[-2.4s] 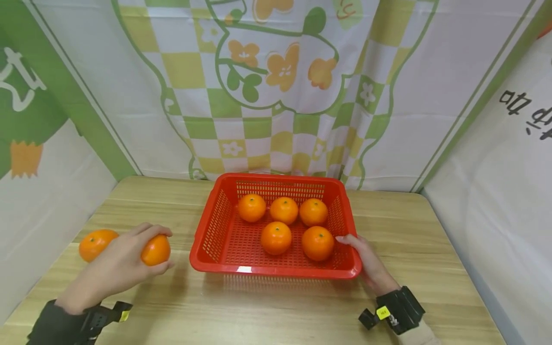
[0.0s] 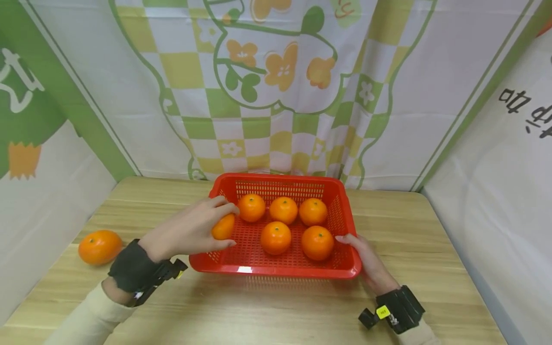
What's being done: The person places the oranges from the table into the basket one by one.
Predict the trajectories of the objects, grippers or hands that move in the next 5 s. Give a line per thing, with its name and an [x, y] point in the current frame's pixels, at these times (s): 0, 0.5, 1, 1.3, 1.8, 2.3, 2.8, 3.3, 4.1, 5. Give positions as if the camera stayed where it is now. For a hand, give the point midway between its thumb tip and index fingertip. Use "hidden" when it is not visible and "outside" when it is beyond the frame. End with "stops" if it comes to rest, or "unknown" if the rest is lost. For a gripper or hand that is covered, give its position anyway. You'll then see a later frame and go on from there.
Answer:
orange: [222, 226] [229, 223] [237, 221] [242, 221] [247, 227] [245, 233] [243, 238] [243, 239] [241, 239] [238, 238]
left hand: [230, 229] [237, 227] [244, 225] [248, 228] [253, 235] [250, 242] [248, 247] [249, 248] [249, 246] [251, 239]

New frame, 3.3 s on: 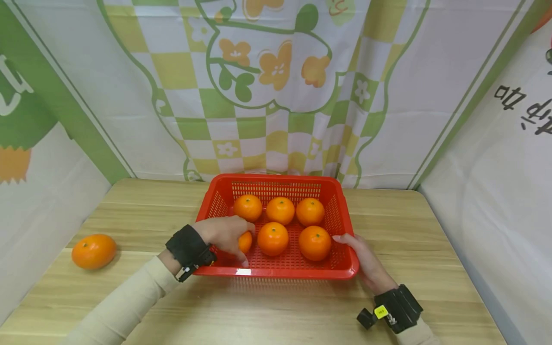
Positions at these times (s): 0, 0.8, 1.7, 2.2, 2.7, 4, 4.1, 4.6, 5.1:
left hand: [245, 249] [245, 248] [247, 240] [247, 235] [241, 234] [199, 205] [193, 203] [172, 202] [143, 211]

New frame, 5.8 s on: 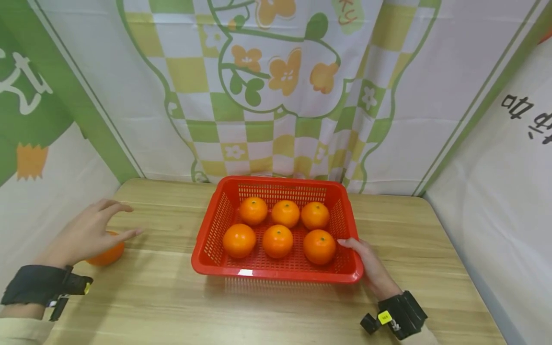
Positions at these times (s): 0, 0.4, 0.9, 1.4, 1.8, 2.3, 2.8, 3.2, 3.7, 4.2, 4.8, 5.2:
orange: [103, 249] [103, 249] [103, 249] [107, 248] [108, 247] [110, 247] [112, 245] [117, 241] [125, 237] [141, 230] [164, 223] [175, 218]
left hand: [134, 219] [125, 226] [124, 233] [128, 239] [126, 244] [127, 246] [128, 245] [131, 241] [138, 238] [153, 231] [174, 225] [187, 221]

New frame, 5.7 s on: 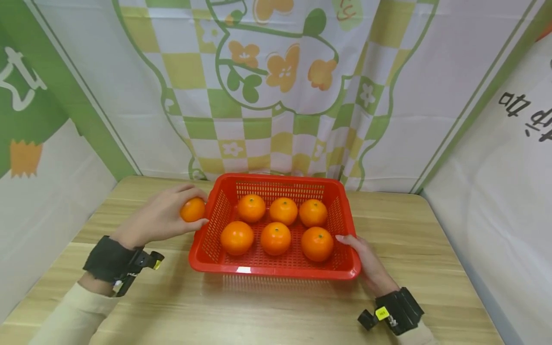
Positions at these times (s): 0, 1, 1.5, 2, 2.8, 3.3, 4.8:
orange: [191, 210] [222, 204] [240, 199] [252, 202] [262, 210] [263, 217] [267, 225]
left hand: [202, 213] [230, 210] [247, 205] [259, 209] [264, 217] [266, 226] [267, 229]

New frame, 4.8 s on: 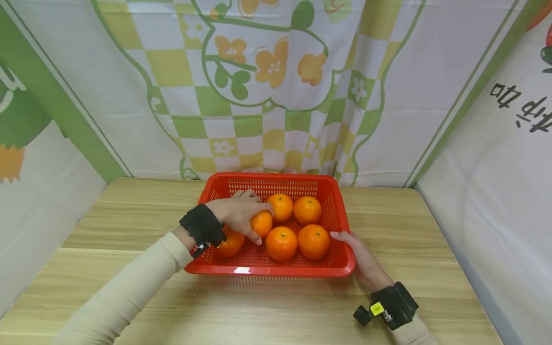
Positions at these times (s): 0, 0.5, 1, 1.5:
left hand: [260, 228] [260, 227] [259, 225] [251, 205]

